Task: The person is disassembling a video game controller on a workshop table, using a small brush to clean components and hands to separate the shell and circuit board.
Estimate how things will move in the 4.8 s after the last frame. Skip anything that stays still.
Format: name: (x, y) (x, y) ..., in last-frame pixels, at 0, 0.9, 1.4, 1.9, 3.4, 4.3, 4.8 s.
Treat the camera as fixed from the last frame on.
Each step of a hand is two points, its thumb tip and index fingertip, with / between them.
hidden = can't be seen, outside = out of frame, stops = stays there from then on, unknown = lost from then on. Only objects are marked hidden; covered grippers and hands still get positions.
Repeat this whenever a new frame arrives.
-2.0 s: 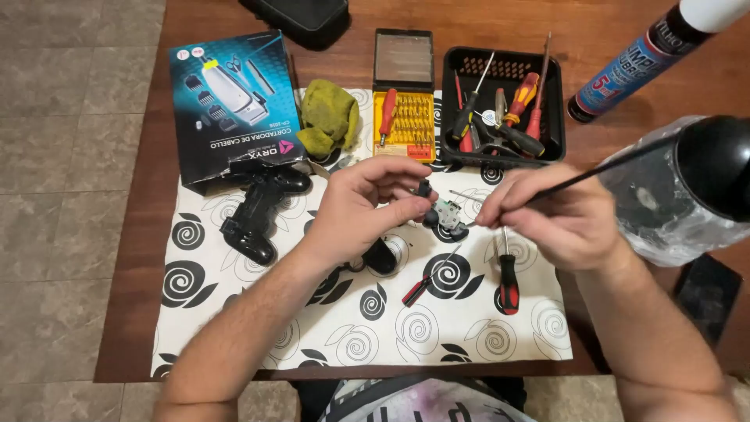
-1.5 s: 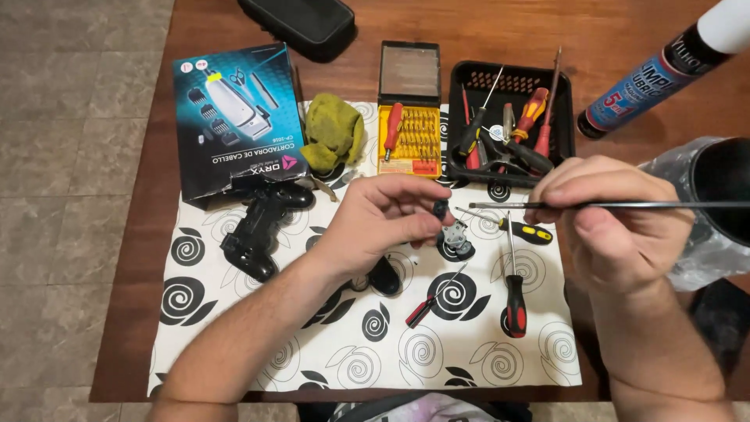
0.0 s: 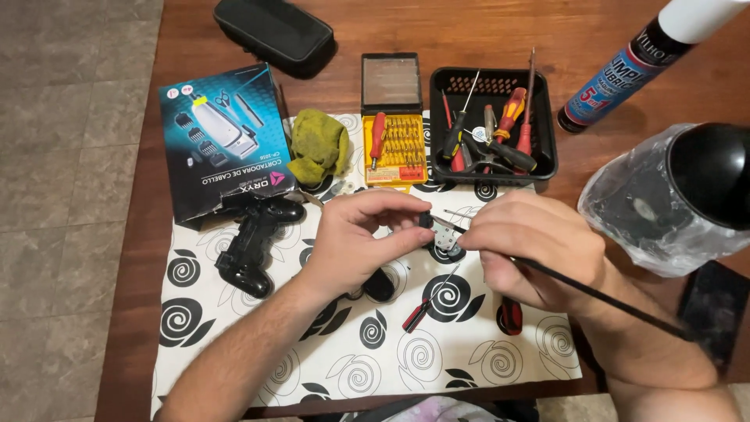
long thin black paintbrush: (559, 277) (583, 271) (583, 271) (578, 273) (586, 258) (598, 269) (585, 269)
left hand: (430, 236)/(427, 207) (427, 234)/(430, 206) (424, 233)/(425, 203) (426, 238)/(423, 206) (429, 234)/(427, 208) (423, 228)/(429, 194) (422, 221)/(439, 193)
right hand: (481, 249)/(464, 240) (498, 246)/(476, 240) (498, 253)/(477, 240) (491, 251)/(472, 241) (498, 245)/(476, 236) (514, 240)/(495, 233) (500, 240)/(479, 231)

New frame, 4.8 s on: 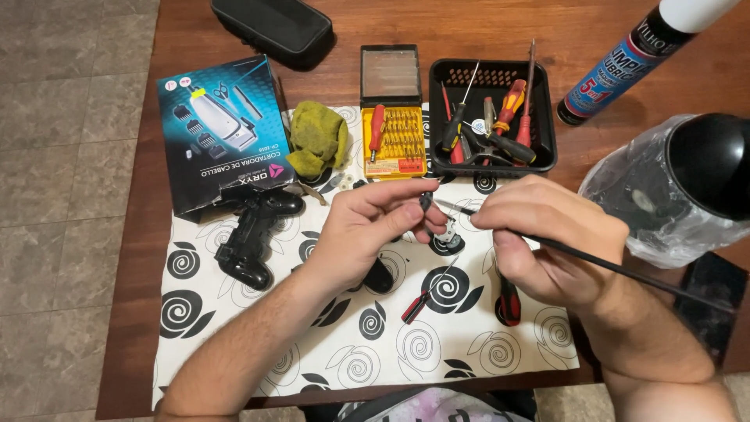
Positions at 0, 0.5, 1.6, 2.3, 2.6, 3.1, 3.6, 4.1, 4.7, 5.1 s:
long thin black paintbrush: (582, 256) (578, 258) (571, 253) (582, 250) (606, 222) (589, 243) (591, 244) (584, 251) (593, 241) (587, 247)
left hand: (421, 210)/(437, 183) (421, 214)/(433, 184) (418, 203)/(439, 182) (422, 208)/(436, 183) (422, 221)/(425, 180) (426, 226)/(427, 189) (425, 225)/(424, 188) (428, 223)/(423, 194) (428, 227)/(424, 196) (430, 229)/(429, 199)
right hand: (497, 227)/(477, 219) (493, 227)/(474, 223) (486, 224)/(471, 224) (488, 225)/(473, 226) (524, 225)/(515, 210) (502, 230)/(485, 222) (497, 235)/(482, 226) (489, 233)/(476, 222) (503, 229)/(491, 219) (486, 223)/(477, 220)

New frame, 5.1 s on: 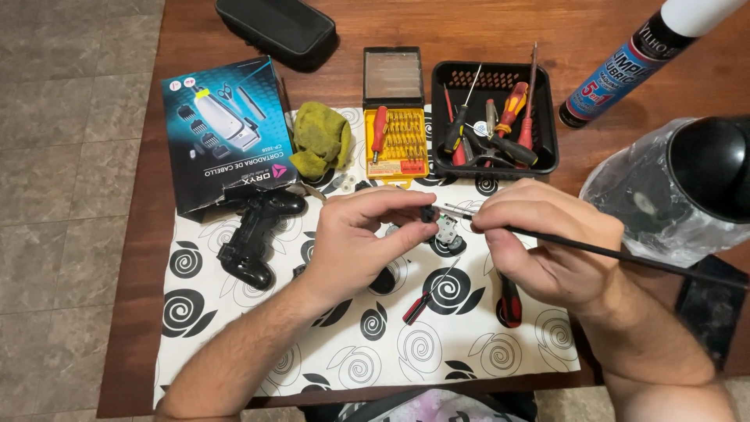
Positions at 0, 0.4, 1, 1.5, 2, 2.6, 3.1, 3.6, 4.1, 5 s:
long thin black paintbrush: (589, 247) (584, 249) (585, 242) (575, 273) (570, 264) (570, 297) (569, 275) (580, 289) (574, 281) (600, 255)
right hand: (489, 223)/(480, 220) (485, 230)/(475, 223) (485, 225)/(484, 214) (468, 239)/(485, 229) (479, 241)/(490, 215) (466, 245)/(489, 225) (481, 243)/(487, 212) (469, 248)/(480, 223) (477, 249)/(479, 218) (479, 238)/(479, 223)

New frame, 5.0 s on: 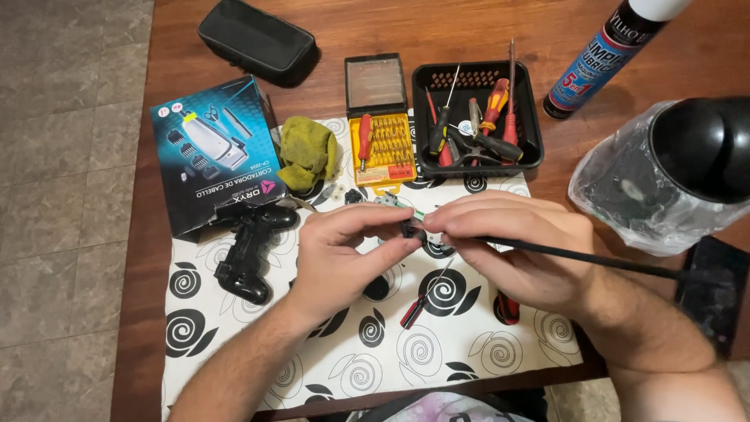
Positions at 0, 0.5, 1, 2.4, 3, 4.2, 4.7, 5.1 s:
long thin black paintbrush: (567, 253) (572, 243) (565, 259) (574, 261) (565, 275) (561, 272) (553, 269) (552, 275)
right hand: (453, 243)/(449, 230) (451, 239)/(463, 226) (449, 247)/(450, 231) (458, 248)/(458, 233) (444, 255)/(439, 240) stops

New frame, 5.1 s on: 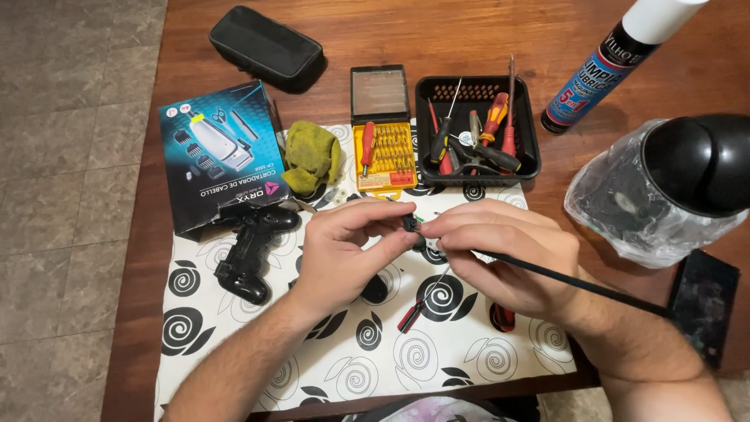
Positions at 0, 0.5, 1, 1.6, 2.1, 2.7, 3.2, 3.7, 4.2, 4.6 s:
long thin black paintbrush: (551, 274) (550, 271) (551, 262) (542, 262) (577, 261) (565, 250) (558, 248) stops
right hand: (445, 256)/(443, 242) (445, 256)/(446, 244) (444, 251)/(445, 242) (444, 253)/(450, 241) (460, 242)/(477, 231) (448, 237)/(459, 226) (451, 237)/(457, 228) (450, 236)/(455, 227) stops

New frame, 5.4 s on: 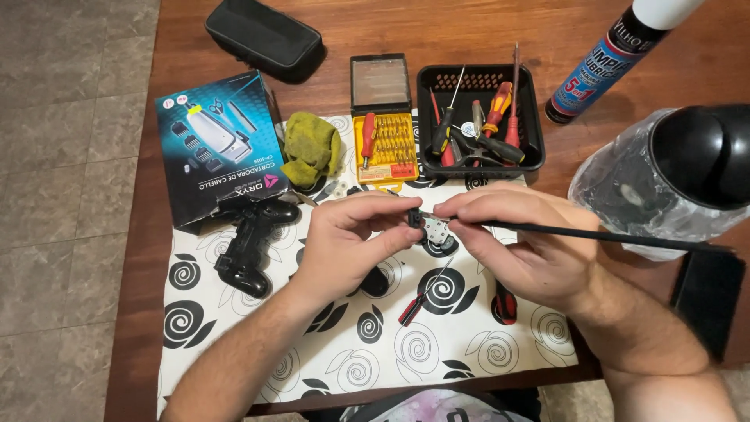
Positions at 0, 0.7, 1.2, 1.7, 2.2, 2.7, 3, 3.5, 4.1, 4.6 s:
long thin black paintbrush: (573, 233) (575, 210) (563, 238) (555, 250) (551, 242) (572, 233) (555, 233) (547, 239) (533, 232) (528, 232)
right hand: (450, 226)/(462, 211) (456, 218)/(457, 202) (449, 230)/(452, 222) (448, 243)/(443, 231) (448, 237)/(442, 229) (460, 224)/(461, 219) (451, 230)/(444, 226) (448, 233)/(439, 228) (442, 228)/(438, 216) (441, 227)/(435, 216)

